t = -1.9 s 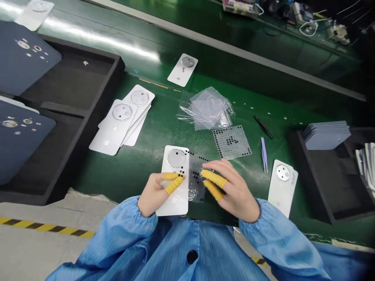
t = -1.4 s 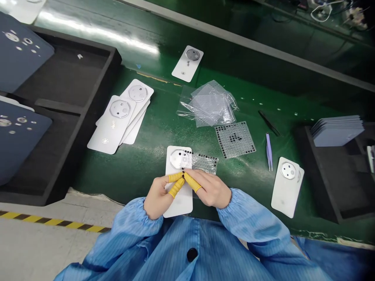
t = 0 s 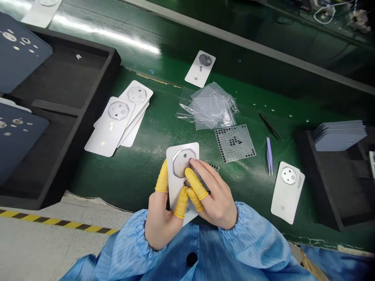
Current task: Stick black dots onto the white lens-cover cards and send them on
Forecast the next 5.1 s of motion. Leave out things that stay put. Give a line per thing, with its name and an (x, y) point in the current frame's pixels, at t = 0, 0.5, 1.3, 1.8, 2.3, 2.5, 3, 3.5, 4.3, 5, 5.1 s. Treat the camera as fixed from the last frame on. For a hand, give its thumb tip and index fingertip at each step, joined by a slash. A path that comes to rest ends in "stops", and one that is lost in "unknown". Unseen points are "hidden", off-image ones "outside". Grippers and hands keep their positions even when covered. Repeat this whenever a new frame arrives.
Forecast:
white lens-cover card: (183, 183) (182, 182) (187, 188) (192, 186) (192, 185) (193, 185) (193, 185) (195, 190) (196, 198) (196, 172) (198, 169)
left hand: (187, 192)/(166, 159) (188, 192)/(176, 162) (187, 189)/(167, 157) (193, 197)/(174, 163) (195, 196)/(177, 160) (194, 195)/(179, 161) (195, 195)/(177, 162) (197, 201)/(180, 166) (199, 199)/(181, 159) (185, 183)/(206, 167) (176, 186)/(199, 164)
right hand: (192, 191)/(186, 176) (192, 190)/(183, 171) (211, 195)/(200, 172) (199, 185)/(198, 176) (201, 179)/(199, 171) (203, 180)/(197, 174) (204, 179)/(197, 173) (200, 180)/(209, 158) (214, 193)/(212, 179) (213, 157)/(195, 149) (215, 156)/(197, 150)

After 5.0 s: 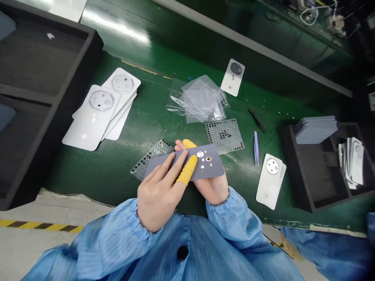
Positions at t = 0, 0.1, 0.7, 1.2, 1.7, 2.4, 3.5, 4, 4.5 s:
white lens-cover card: (186, 164) (188, 160) (171, 153) (186, 174) (187, 175) (187, 177) (184, 188) (186, 181) (187, 179)
left hand: (175, 174)/(197, 159) (166, 178)/(189, 155) (164, 165)/(166, 145) (191, 181)/(191, 162) (193, 184)/(196, 170) (194, 187)/(193, 167) (196, 194)/(190, 174) (193, 191)/(196, 172) (196, 190)/(197, 170)
right hand: (203, 149)/(186, 141) (206, 148)/(187, 142) (207, 150)/(189, 142) (199, 168)/(204, 158) (200, 173)/(195, 167) (201, 171)/(202, 161) (206, 194)/(194, 182) (201, 186)/(192, 174) (200, 181)/(193, 169)

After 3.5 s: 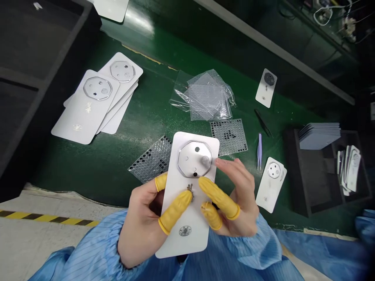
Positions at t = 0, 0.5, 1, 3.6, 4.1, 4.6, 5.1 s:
white lens-cover card: (189, 194) (190, 186) (191, 183) (123, 185) (79, 225) (95, 185) (153, 203)
clear sheet of black dots: (152, 162) (152, 162) (152, 162) (152, 162) (152, 162) (158, 167) (179, 174)
white lens-cover card: (266, 87) (266, 87) (266, 87) hidden (88, 91) stops
left hand: (203, 202)/(195, 178) (197, 196)/(202, 176) (200, 195)/(203, 175) (127, 160)/(131, 150) (58, 206)/(79, 182) (93, 171)/(73, 148) (172, 185)/(170, 180)
right hand: (213, 202)/(200, 187) (207, 192)/(198, 179) (206, 186)/(198, 172) unknown

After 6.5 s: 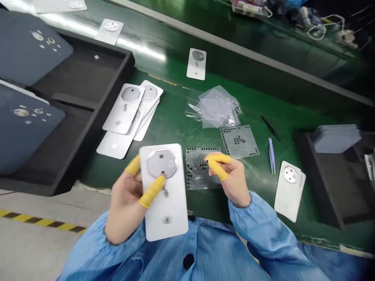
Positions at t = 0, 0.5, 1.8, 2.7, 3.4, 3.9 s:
white lens-cover card: (164, 191) (192, 207) (199, 212) (198, 208) (201, 198) (291, 191)
left hand: (166, 177)/(147, 147) (201, 208)/(204, 182) (207, 211)/(207, 203) (205, 193)/(209, 180) (209, 184)/(203, 177) (184, 169)/(180, 152)
right hand: (206, 164)/(206, 164) (207, 198)/(193, 187) (211, 204)/(196, 186) (215, 177)/(220, 152) (204, 183)/(213, 152) (301, 177)/(314, 162)

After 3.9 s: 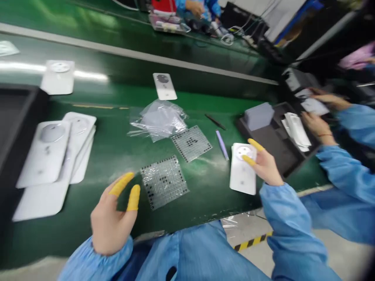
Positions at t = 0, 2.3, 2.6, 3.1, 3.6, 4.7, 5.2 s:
clear sheet of black dots: (164, 182) (154, 169) (157, 173) (164, 190) (157, 183) stops
white lens-cover card: (165, 86) (165, 86) (165, 86) (183, 96) (167, 86) (183, 193) (180, 190)
left hand: (136, 193)/(129, 178) (166, 183)/(161, 175) (170, 190)/(163, 182) (213, 78)/(205, 75) (185, 69)/(180, 68) (180, 202)/(171, 180) (173, 199)/(170, 187)
right hand: (243, 156)/(249, 140) (158, 184)/(164, 185) (167, 177)/(165, 178) (177, 175)/(172, 170) (185, 169)/(178, 162) (177, 197)/(166, 184) (171, 193)/(157, 178)

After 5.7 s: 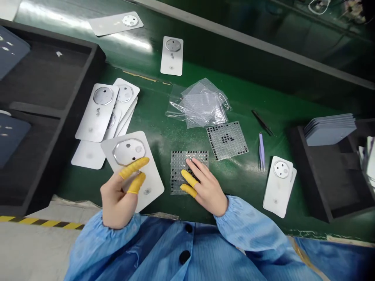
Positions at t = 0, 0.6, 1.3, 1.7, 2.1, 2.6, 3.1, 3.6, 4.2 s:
clear sheet of black dots: (189, 173) (195, 178) (197, 183) (195, 175) (202, 162) (202, 162) hidden hidden hidden
white lens-cover card: (186, 179) (176, 179) (182, 177) (141, 175) (179, 191) (180, 191) (182, 195) (180, 204) (178, 199)
right hand: (188, 186)/(185, 171) (191, 177)/(182, 170) (196, 165)/(192, 159) (200, 157)/(195, 154) (187, 190)/(169, 178) (184, 196)/(175, 178) (197, 172)/(207, 148) (191, 179)/(198, 152) (187, 176)/(193, 149)

